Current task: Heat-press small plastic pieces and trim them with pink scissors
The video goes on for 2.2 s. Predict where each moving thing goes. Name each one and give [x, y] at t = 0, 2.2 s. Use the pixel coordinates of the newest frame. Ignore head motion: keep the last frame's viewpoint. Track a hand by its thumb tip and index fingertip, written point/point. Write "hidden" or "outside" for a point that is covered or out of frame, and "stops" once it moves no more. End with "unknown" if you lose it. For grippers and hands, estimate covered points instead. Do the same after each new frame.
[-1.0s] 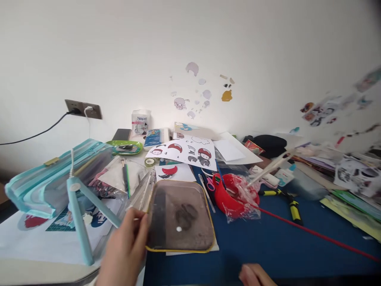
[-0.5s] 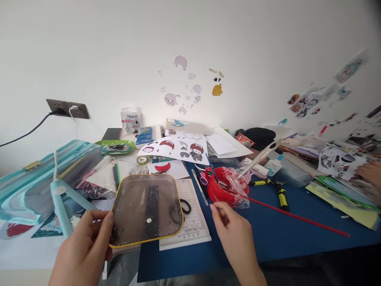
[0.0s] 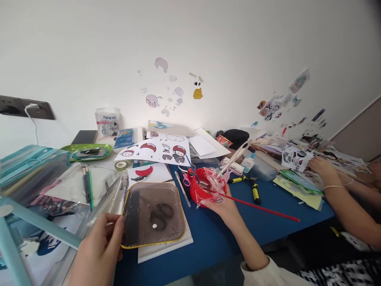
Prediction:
left hand: [128, 218]/[122, 224] [99, 230]/[104, 239]

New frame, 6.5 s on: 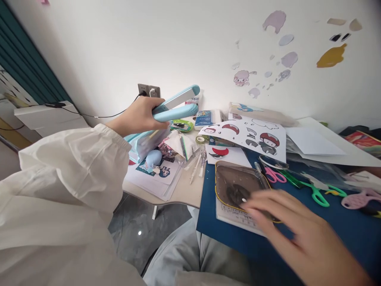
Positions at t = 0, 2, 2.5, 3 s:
light blue hair straightener: [170, 107] hidden hidden [168, 174]

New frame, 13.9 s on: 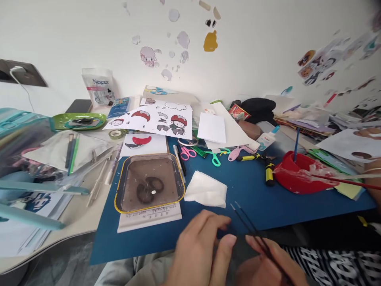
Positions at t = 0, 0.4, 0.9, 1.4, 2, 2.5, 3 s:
white paper tissue: [206, 190] [208, 188] [222, 210] [220, 200] [221, 220] [218, 220] [224, 240]
black tweezers: [261, 241] [287, 245] [275, 238] [272, 231] [272, 234] [249, 238] [260, 230]
left hand: [230, 234]/[235, 226] [218, 213]/[219, 197] [208, 220]/[219, 213] [218, 212]/[226, 222] [209, 200]/[208, 215] [227, 231]/[223, 245] [201, 231]/[205, 245]
right hand: [262, 263]/[255, 243] [279, 233]/[279, 234] [276, 236]/[268, 231] [278, 231]/[270, 229] [285, 239]/[274, 235] [237, 237]/[231, 224] [255, 220]/[245, 214]

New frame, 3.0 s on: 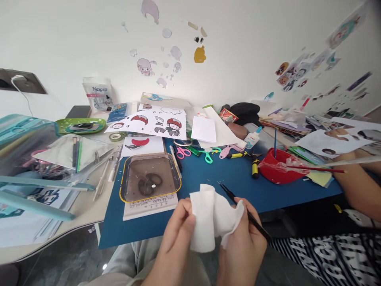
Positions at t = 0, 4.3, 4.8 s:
black tweezers: [245, 212] [182, 186] [185, 188]
right hand: [240, 204]/[233, 202] [176, 189]/[172, 188] [178, 189]/[177, 191]

